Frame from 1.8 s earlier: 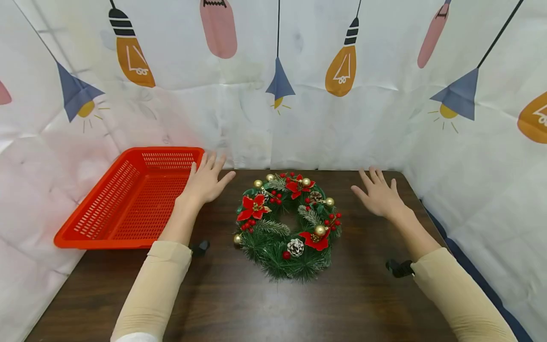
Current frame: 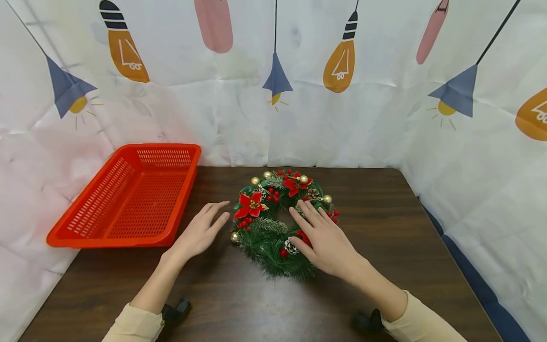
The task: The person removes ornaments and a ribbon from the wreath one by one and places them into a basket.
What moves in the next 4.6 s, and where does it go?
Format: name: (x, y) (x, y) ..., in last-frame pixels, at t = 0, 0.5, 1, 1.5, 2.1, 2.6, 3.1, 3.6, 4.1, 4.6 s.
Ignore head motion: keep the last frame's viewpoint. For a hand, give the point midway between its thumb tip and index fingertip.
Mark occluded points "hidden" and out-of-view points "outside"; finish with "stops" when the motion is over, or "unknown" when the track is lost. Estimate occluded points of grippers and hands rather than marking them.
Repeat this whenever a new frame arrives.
small gold ball ornament: (235, 237) (235, 237) (236, 236) (238, 238) (239, 235) (237, 232) (236, 228) (236, 223) stops
left hand: (219, 210) (221, 220) (225, 234) (231, 241) (232, 239) (230, 236) (230, 232) (230, 226) stops
right hand: (282, 226) (265, 245) (272, 249) (283, 246) (284, 244) (279, 245) (279, 245) stops

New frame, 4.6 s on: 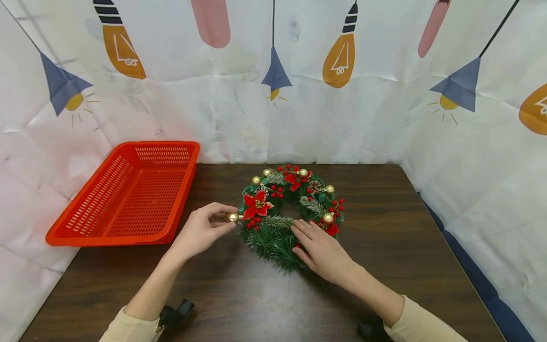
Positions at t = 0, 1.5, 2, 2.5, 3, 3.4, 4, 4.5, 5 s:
small gold ball ornament: (233, 218) (243, 228) (233, 221) (204, 206) (168, 197) (151, 197) (159, 214) stops
left hand: (227, 221) (237, 230) (226, 223) (196, 207) (159, 198) (141, 196) (134, 197) (143, 197) (167, 196)

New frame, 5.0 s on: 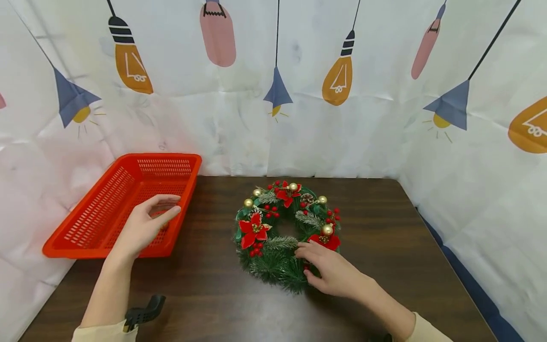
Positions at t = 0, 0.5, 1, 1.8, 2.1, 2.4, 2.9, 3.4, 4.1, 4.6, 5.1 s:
small gold ball ornament: (248, 202) (248, 202) (248, 202) (251, 239) (253, 240) (252, 238) (256, 234) (258, 231) (265, 227) (272, 224) (272, 223)
left hand: (169, 206) (199, 213) (217, 223) (243, 241) (247, 243) (246, 241) (249, 238) (252, 235) (260, 229) (267, 225) (268, 222)
right hand: (293, 270) (314, 262) (307, 248) (301, 257) stops

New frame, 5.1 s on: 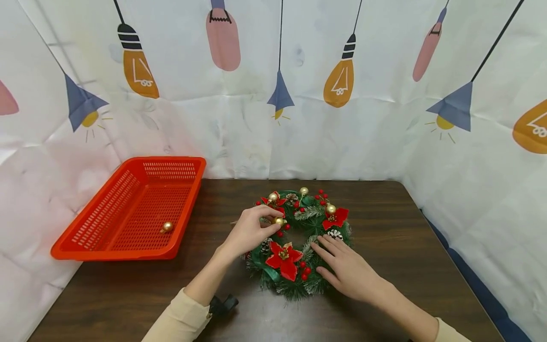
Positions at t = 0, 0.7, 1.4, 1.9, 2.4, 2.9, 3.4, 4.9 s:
small gold ball ornament: (279, 222) (282, 219) (289, 221) (290, 223) (289, 217) (290, 218) (287, 213) (293, 218)
left hand: (274, 224) (278, 222) (283, 223) (285, 224) (285, 219) (285, 219) (285, 215) (290, 220)

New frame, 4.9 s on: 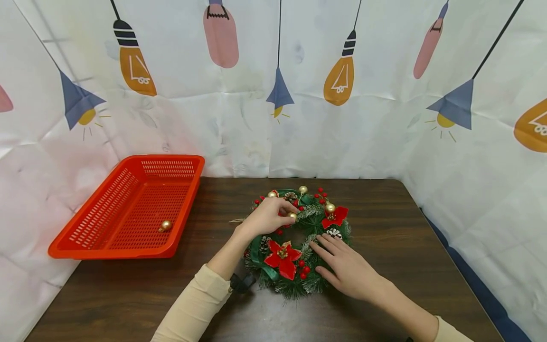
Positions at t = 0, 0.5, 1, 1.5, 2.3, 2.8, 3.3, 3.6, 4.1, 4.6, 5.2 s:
small gold ball ornament: (292, 217) (293, 213) (288, 208) (274, 204) (242, 199) (214, 197) (186, 198) (172, 199) (155, 207) (152, 213) (149, 221)
left hand: (289, 219) (289, 216) (283, 209) (269, 204) (235, 200) (206, 197) (177, 197) (161, 199) (144, 206) (139, 211) (159, 208)

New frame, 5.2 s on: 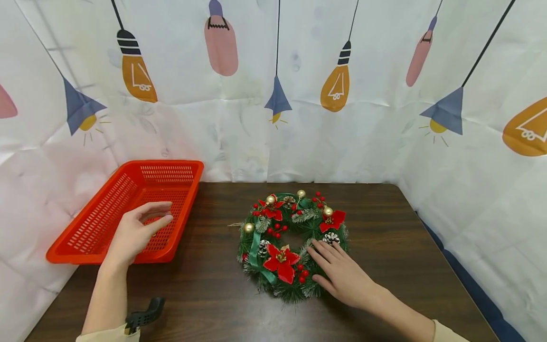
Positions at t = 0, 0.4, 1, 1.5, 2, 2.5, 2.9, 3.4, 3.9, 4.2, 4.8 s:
left hand: (159, 212) (186, 215) (219, 222) (234, 226) (244, 229) (244, 230) (242, 226) (240, 224) (241, 221) stops

